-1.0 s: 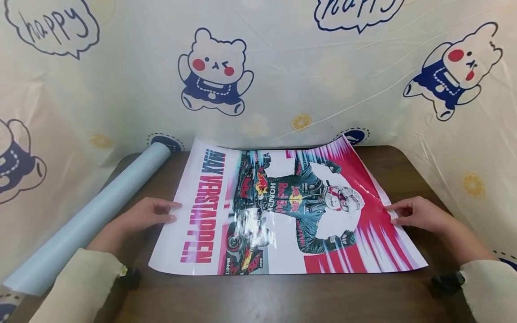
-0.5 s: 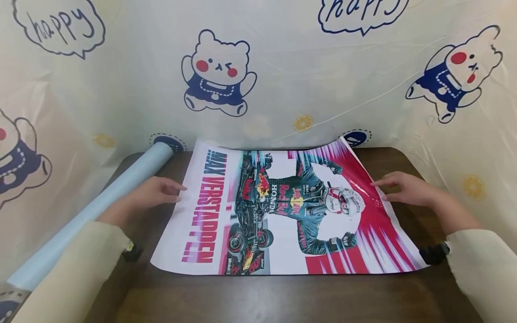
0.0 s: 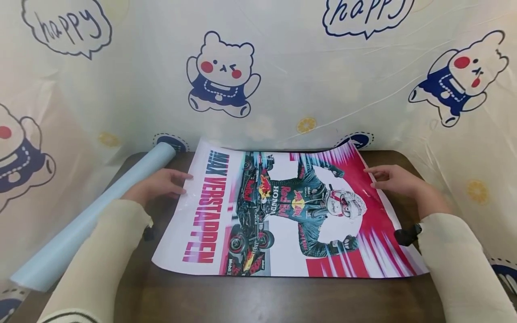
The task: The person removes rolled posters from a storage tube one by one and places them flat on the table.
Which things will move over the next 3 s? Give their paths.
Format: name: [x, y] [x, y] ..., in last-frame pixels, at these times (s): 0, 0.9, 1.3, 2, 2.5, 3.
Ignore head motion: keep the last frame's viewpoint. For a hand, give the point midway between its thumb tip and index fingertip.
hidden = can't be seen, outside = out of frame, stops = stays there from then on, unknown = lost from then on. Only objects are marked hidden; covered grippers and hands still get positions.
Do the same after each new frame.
right hand: [360, 179] [372, 179] [375, 178] [370, 183] [366, 188] [366, 183]

